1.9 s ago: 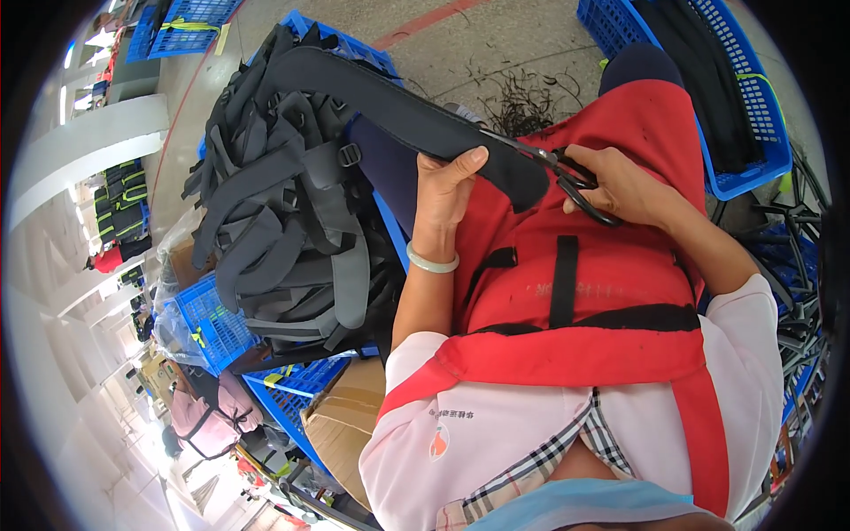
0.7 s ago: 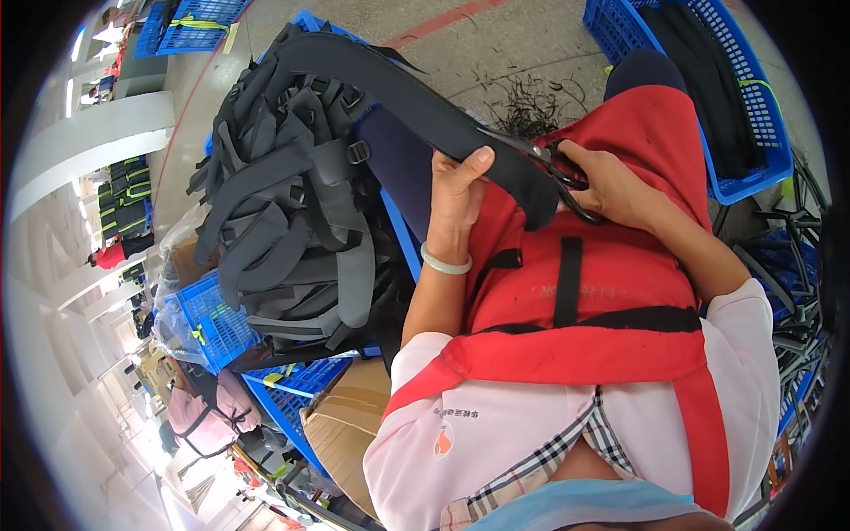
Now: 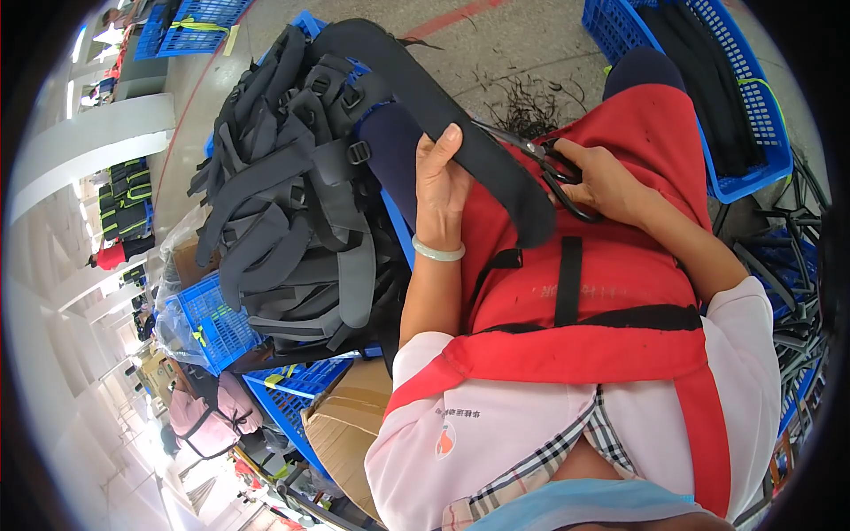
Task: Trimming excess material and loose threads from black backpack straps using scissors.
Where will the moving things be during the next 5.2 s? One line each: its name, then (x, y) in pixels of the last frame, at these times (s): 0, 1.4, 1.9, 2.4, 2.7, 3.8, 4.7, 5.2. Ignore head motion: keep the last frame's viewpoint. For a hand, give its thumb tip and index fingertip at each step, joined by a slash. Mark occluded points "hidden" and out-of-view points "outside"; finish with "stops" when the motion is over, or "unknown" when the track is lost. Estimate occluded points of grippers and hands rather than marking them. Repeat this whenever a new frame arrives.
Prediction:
black padded backpack strap: (438, 113) (450, 124) (451, 122) (449, 121) (443, 120) (416, 94) (436, 111) (432, 112)
black-handled scissors: (545, 158) (538, 154) (533, 151) (531, 148) (528, 153) (528, 132) (537, 156) (533, 152)
left hand: (454, 130)/(457, 121) (460, 133)/(458, 117) (483, 140)/(473, 127) (468, 139)/(463, 119) (473, 135)/(467, 121) (438, 110)/(429, 91) (461, 133)/(452, 112) (470, 133)/(461, 118)
right hand: (547, 205)/(559, 164) (555, 195)/(556, 162) (553, 199)/(551, 146) (547, 201)/(548, 136) (543, 200)/(547, 146) (538, 197)/(545, 140) (539, 208)/(547, 145) (531, 196)/(545, 152)

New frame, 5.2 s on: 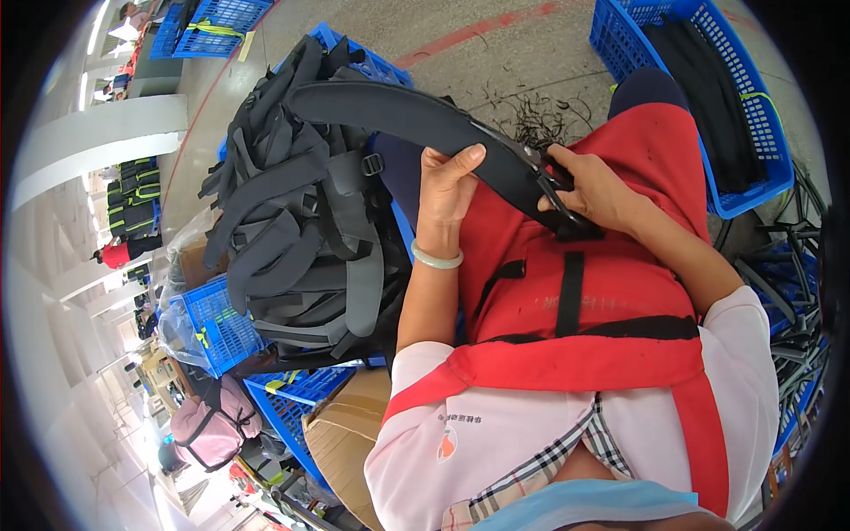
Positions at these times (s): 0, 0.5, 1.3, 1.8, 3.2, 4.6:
black padded backpack strap: (445, 127) (437, 118) (434, 118) (440, 123) (375, 49) (459, 113)
black-handled scissors: (539, 169) (539, 161) (537, 155) (542, 164) (535, 77) (549, 140)
left hand: (481, 149)/(472, 134) (456, 127)/(446, 109) (479, 137)/(467, 123) (478, 140)/(467, 124) (424, 64)/(400, 40) (476, 124)/(459, 103)
right hand: (537, 211)/(551, 169) (535, 199)/(550, 160) (541, 211)/(553, 152) (537, 209)/(554, 165) (534, 132)/(549, 83) (548, 193)/(563, 147)

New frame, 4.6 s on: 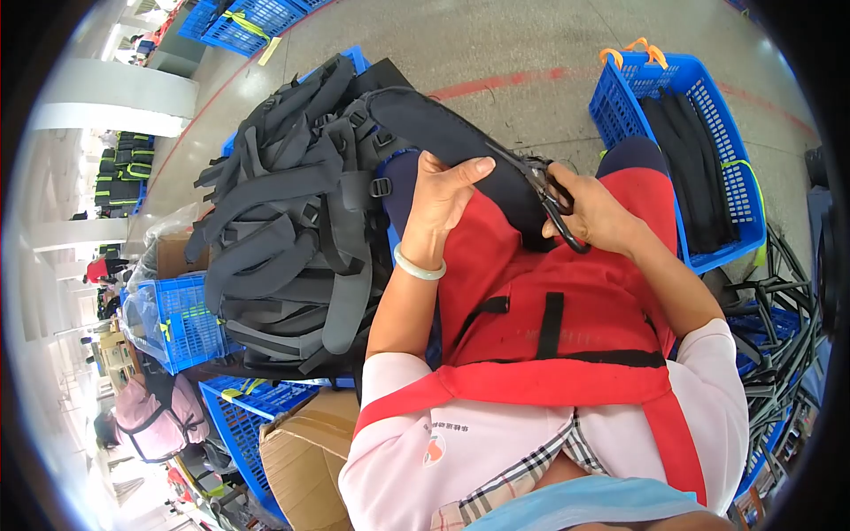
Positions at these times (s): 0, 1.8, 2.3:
black padded backpack strap: (475, 153) (503, 165) (508, 184)
black-handled scissors: (545, 189) (552, 166) (547, 186)
left hand: (488, 165)/(477, 144) (465, 134)/(444, 89) (485, 164)/(478, 149)
right hand: (538, 233)/(555, 196) (539, 201)/(557, 174) (543, 233)/(567, 181)

